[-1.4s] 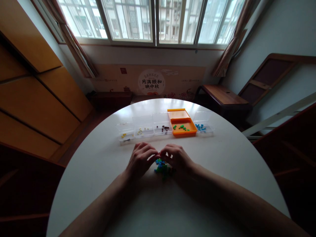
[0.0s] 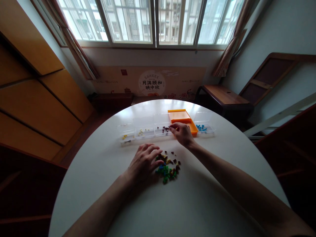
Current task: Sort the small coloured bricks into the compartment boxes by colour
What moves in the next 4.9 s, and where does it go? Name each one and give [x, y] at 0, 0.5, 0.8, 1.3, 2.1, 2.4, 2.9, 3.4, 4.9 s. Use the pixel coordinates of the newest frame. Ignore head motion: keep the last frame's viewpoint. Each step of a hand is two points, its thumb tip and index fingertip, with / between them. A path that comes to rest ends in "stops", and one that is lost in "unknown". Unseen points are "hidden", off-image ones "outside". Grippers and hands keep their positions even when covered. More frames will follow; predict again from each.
small brown brick: hidden hidden hidden [160, 156] [158, 157] [159, 157] [168, 133] [169, 130] hidden
small brown brick: hidden hidden hidden hidden hidden hidden [159, 155] [159, 156] [163, 140]
left hand: [163, 161]/[163, 152] [162, 160]/[166, 152] [157, 154]/[161, 151] [155, 152]/[156, 153] [157, 153]/[155, 156] [158, 155]/[154, 157] [161, 157]/[156, 158] [156, 156]/[160, 156] [157, 154]/[157, 155]
right hand: [170, 128]/[169, 128] [172, 134]/[170, 133] [173, 140]/[171, 139] [168, 146]/[165, 145] [162, 156]/[160, 156] [161, 156]/[160, 157] [171, 134]/[169, 134] [171, 131]/[168, 130] [165, 141]/[163, 141]

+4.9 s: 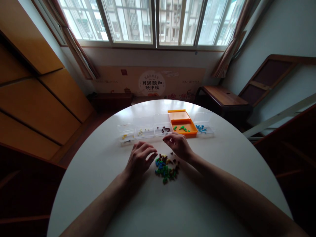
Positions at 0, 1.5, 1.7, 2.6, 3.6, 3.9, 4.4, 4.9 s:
small brown brick: hidden [157, 153] [159, 153] [166, 126] hidden hidden hidden hidden
small brown brick: hidden hidden hidden hidden [158, 155] [157, 152] [159, 148] [166, 124]
right hand: [165, 140]/[163, 141] [163, 149]/[162, 150] [160, 153]/[159, 156] [168, 126]/[166, 126] [164, 146]/[162, 146] [159, 154]/[158, 155] [161, 148]/[159, 149] [166, 124]/[165, 125]

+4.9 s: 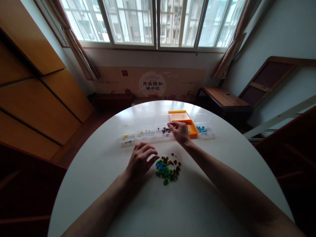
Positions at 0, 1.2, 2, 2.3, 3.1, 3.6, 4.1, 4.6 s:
small brown brick: hidden [160, 154] [165, 142] [168, 130] hidden hidden hidden hidden
small pale brick: hidden hidden hidden hidden hidden [160, 156] [158, 153] [158, 149]
left hand: [159, 156]/[157, 156] [159, 154]/[159, 155] [159, 155]/[157, 155] [159, 155]/[157, 155] [159, 159]/[163, 158] [159, 157]/[160, 159] [157, 153]/[156, 154] [156, 154]/[152, 156]
right hand: [169, 125]/[167, 126] [163, 151]/[161, 150] [167, 143]/[165, 143] [170, 130]/[168, 129] [173, 137]/[171, 136] [168, 147]/[165, 146] [160, 154]/[156, 154] [159, 150]/[158, 150]

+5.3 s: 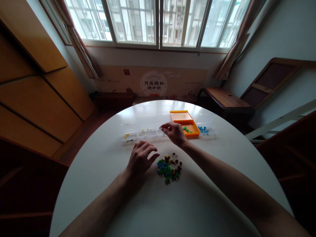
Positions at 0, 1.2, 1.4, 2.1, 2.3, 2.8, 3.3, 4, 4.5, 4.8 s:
small pale brick: hidden [161, 151] [161, 152] [157, 133] hidden hidden hidden hidden hidden hidden
small yellow brick: hidden hidden hidden hidden hidden [169, 157] [172, 148] [149, 126] hidden hidden
left hand: [159, 153]/[156, 152] [160, 152]/[159, 153] [159, 151]/[155, 153] [154, 150]/[150, 151] [155, 149]/[152, 150] [157, 147]/[154, 149] [173, 150]/[171, 151] [149, 127]/[149, 126] [158, 138]/[159, 137] [160, 141]/[162, 140]
right hand: [162, 129]/[161, 128] [163, 153]/[161, 153] [161, 153]/[161, 153] [158, 134]/[155, 133] [169, 149]/[164, 149] [171, 154]/[169, 156] [173, 148]/[172, 150] [181, 156]/[176, 155] [179, 160]/[176, 160] [177, 158]/[176, 158]

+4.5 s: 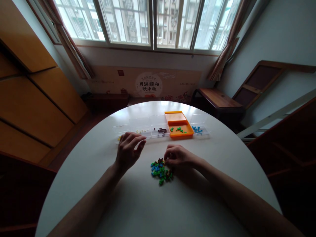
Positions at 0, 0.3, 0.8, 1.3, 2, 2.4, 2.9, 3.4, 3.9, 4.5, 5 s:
small yellow brick: [164, 161] [164, 160] [158, 154] [158, 151] [131, 132] hidden hidden hidden hidden hidden hidden
small yellow brick: hidden hidden hidden hidden hidden hidden hidden hidden [158, 162] [156, 154] [155, 154]
left hand: [145, 141]/[146, 140] [148, 144]/[149, 143] [158, 156]/[158, 154] [157, 152]/[157, 152] [132, 131]/[131, 132] [136, 134]/[135, 135] [147, 145]/[146, 145] [146, 145]/[147, 146] [147, 146]/[147, 147] [156, 158]/[159, 157] [153, 157]/[156, 157]
right hand: [168, 163]/[165, 162] [166, 161]/[165, 161] [159, 155]/[160, 154] [160, 154]/[159, 151] [162, 154]/[161, 152] [166, 161]/[162, 161] [163, 165]/[162, 164] [165, 163]/[159, 161] [162, 162]/[157, 163] [155, 156]/[158, 157] [156, 155]/[156, 156]

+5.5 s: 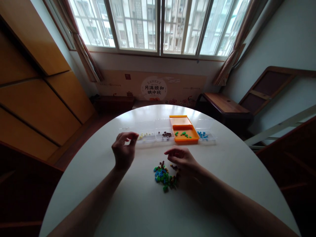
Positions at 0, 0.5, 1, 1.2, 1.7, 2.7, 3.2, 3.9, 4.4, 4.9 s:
small yellow brick: [137, 136] [123, 131] hidden hidden hidden hidden hidden hidden hidden hidden
small yellow brick: hidden hidden [172, 165] [171, 164] [168, 156] [141, 135] [133, 132] hidden hidden hidden
left hand: [137, 135]/[136, 136] [122, 130]/[122, 129] [146, 141]/[144, 143] [155, 149]/[154, 151] [168, 162]/[167, 159] [141, 136]/[140, 135] [133, 132]/[133, 130] [160, 153]/[162, 155] [162, 161]/[165, 165] [164, 157]/[165, 160]
right hand: [168, 158]/[165, 155] [170, 156]/[168, 153] [175, 165]/[173, 163] [173, 165]/[173, 165] [168, 156]/[170, 159] [170, 156]/[167, 156] [173, 155]/[170, 153] [168, 162]/[168, 166] [171, 161]/[167, 162] [166, 160]/[167, 159]

